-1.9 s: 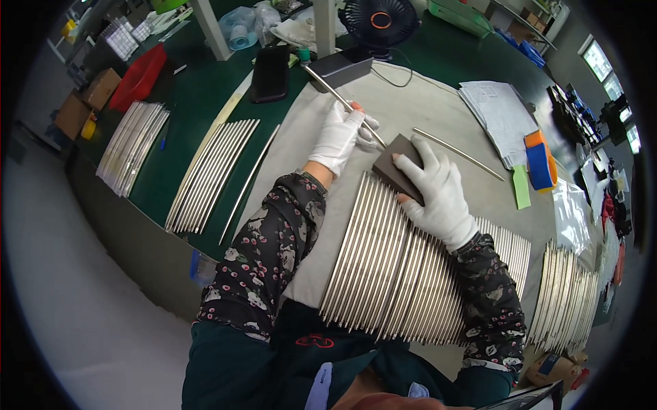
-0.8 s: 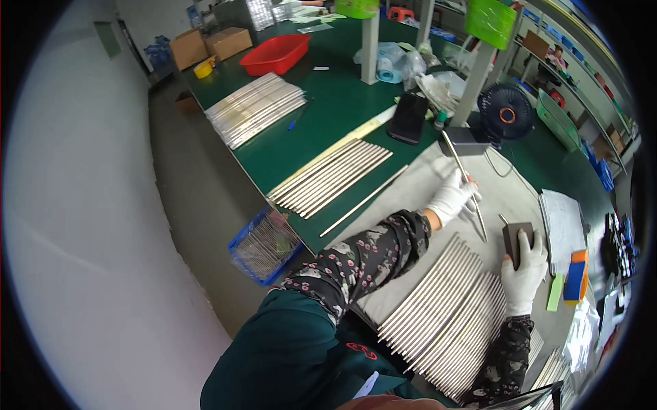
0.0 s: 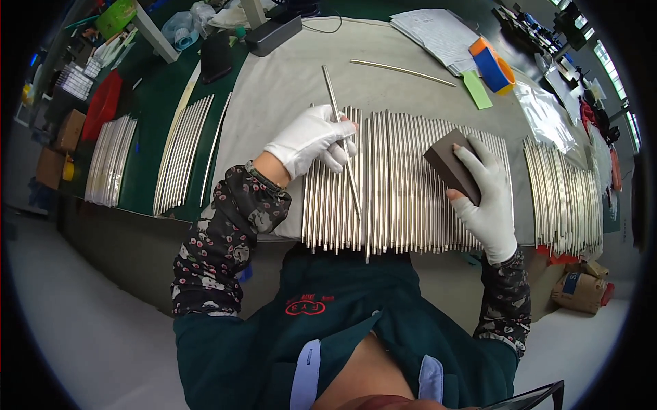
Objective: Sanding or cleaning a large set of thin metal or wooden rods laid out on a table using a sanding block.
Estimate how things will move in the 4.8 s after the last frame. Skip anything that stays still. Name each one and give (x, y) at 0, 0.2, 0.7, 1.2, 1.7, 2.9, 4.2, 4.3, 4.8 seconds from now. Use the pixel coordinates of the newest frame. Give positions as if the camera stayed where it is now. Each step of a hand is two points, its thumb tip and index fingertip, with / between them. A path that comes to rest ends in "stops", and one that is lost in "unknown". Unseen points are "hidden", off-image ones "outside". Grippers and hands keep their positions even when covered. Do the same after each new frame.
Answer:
dark sanding block: (455, 164) (458, 178) (461, 202) (448, 222) (427, 232) (386, 232) (385, 240) (386, 238) (398, 244)
single metal rod: (343, 138) (359, 175) (359, 172) hidden hidden hidden hidden hidden hidden
left hand: (355, 122)/(347, 128) (372, 163)/(362, 162) (367, 163)/(353, 119) (354, 186)/(369, 143) (357, 173)/(370, 135) (359, 172)/(369, 135) (355, 173)/(365, 135) (353, 174)/(364, 134) (350, 168)/(368, 132)
right hand: (451, 197)/(459, 151) (451, 210)/(464, 163) (451, 230)/(470, 185) (435, 248)/(455, 209) (412, 261)/(434, 221) (368, 263)/(378, 223) (371, 268)/(376, 226) (371, 270)/(375, 226) (385, 284)/(391, 239)

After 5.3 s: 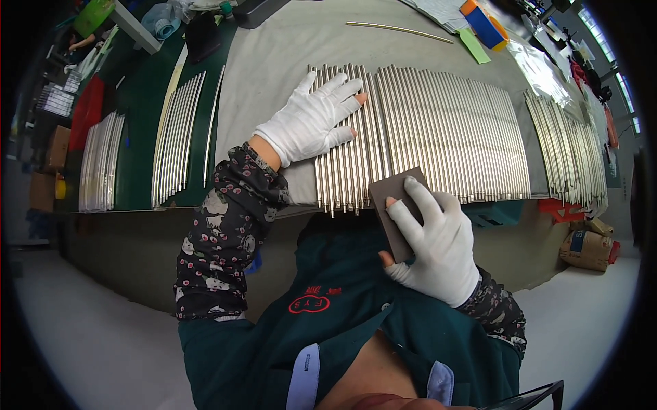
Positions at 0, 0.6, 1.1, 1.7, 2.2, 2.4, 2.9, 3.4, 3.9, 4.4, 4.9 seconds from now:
dark sanding block: (401, 210) (389, 172) (403, 209) (384, 158) (411, 210) (407, 207) (396, 207) (391, 180) (491, 188) (495, 186) (498, 183)
right hand: (392, 257)/(394, 202) (382, 224)/(380, 169) (397, 263)/(390, 205) (379, 213)/(376, 158) (410, 264)/(400, 208) (403, 262)/(395, 206) (389, 248)/(385, 192) (389, 229)/(387, 172) (465, 217)/(497, 171) unknown

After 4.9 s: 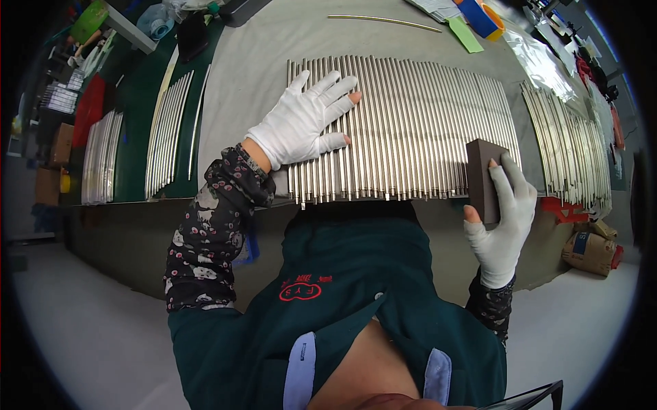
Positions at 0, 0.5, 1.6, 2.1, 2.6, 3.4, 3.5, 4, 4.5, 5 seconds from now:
dark sanding block: (488, 179) (413, 210) (443, 196) (396, 214) (388, 209) (378, 209) (384, 206) (404, 198) (395, 193) (435, 184)
left hand: (353, 143)/(359, 88) (370, 171)/(393, 129) unknown
right hand: (460, 206)/(496, 166) (405, 250)/(412, 200) (434, 229)/(444, 183) (391, 256)/(386, 213) (385, 251)/(380, 205) (391, 242)/(386, 196) (382, 248)/(373, 202) (402, 239)/(397, 190) (396, 231)/(388, 184) (425, 219)/(433, 172)

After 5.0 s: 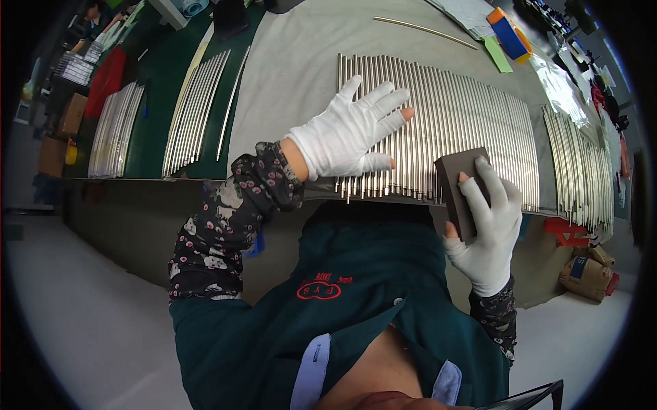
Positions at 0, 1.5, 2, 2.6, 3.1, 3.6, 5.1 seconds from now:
dark sanding block: (464, 191) (483, 187) (478, 187) (476, 188) (476, 187) hidden (477, 192)
row of metal rods: (389, 126) (377, 127) (377, 127) (372, 128) (370, 127) (371, 128) (360, 130)
left hand: (393, 171)/(405, 108) (365, 244)/(389, 199) (366, 238)/(388, 193) (358, 231)/(380, 185) (359, 225)/(383, 176) (356, 219)/(377, 178) (352, 128)/(360, 86)
right hand: (451, 224)/(464, 179) (464, 217)/(486, 173) (460, 216)/(481, 173) stops

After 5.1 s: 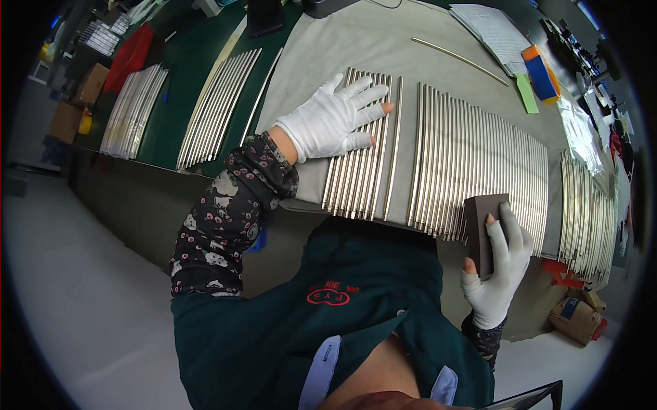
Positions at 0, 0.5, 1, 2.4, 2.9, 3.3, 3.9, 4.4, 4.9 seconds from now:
dark sanding block: (487, 232) (492, 231) (515, 238) (531, 247) (529, 242) (527, 244) (477, 243) (456, 235) (450, 232)
left hand: (374, 146)/(388, 103) (382, 145)/(397, 96) (419, 175)/(444, 142) (418, 188)/(448, 156) (413, 284)/(441, 279) (417, 274)/(442, 254) (410, 174)/(440, 138) unknown
right hand: (466, 255)/(492, 218) (471, 254)/(497, 217) (491, 255)/(523, 224) (509, 262)/(538, 235) (506, 259)/(536, 229) (505, 260)/(535, 231) (452, 266)/(482, 232) (431, 264)/(458, 223) (426, 258)/(449, 218)

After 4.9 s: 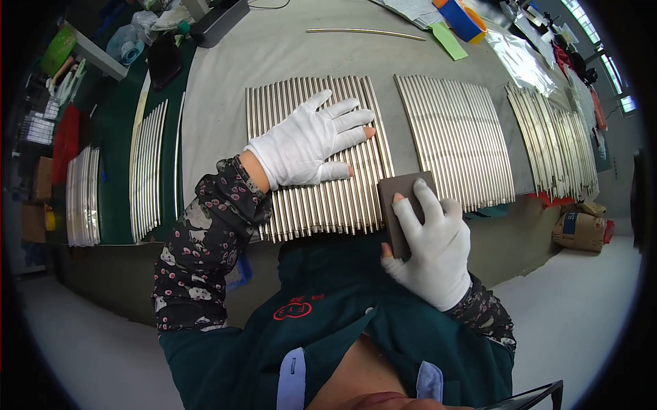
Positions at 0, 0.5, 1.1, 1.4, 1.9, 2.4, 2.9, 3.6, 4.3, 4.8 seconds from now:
dark sanding block: (408, 212) (404, 188) (420, 210) (411, 213) (403, 207) (460, 206) (456, 209) (424, 220) (420, 223) (416, 211)
left hand: (351, 177)/(368, 130) (353, 174)/(367, 127) (355, 166)/(376, 118) (355, 168)/(375, 117) (352, 169)/(367, 117) (363, 165)/(379, 116) (371, 165)/(385, 115) (369, 158)/(388, 115) stops
right hand: (393, 245)/(401, 199) (387, 223)/(396, 175) (405, 246)/(414, 198) (400, 253)/(407, 204) (392, 246)/(394, 196) (438, 239)/(461, 193) (435, 241)/(457, 197) (412, 258)/(419, 212) (407, 254)/(411, 212) (403, 245)/(408, 201)

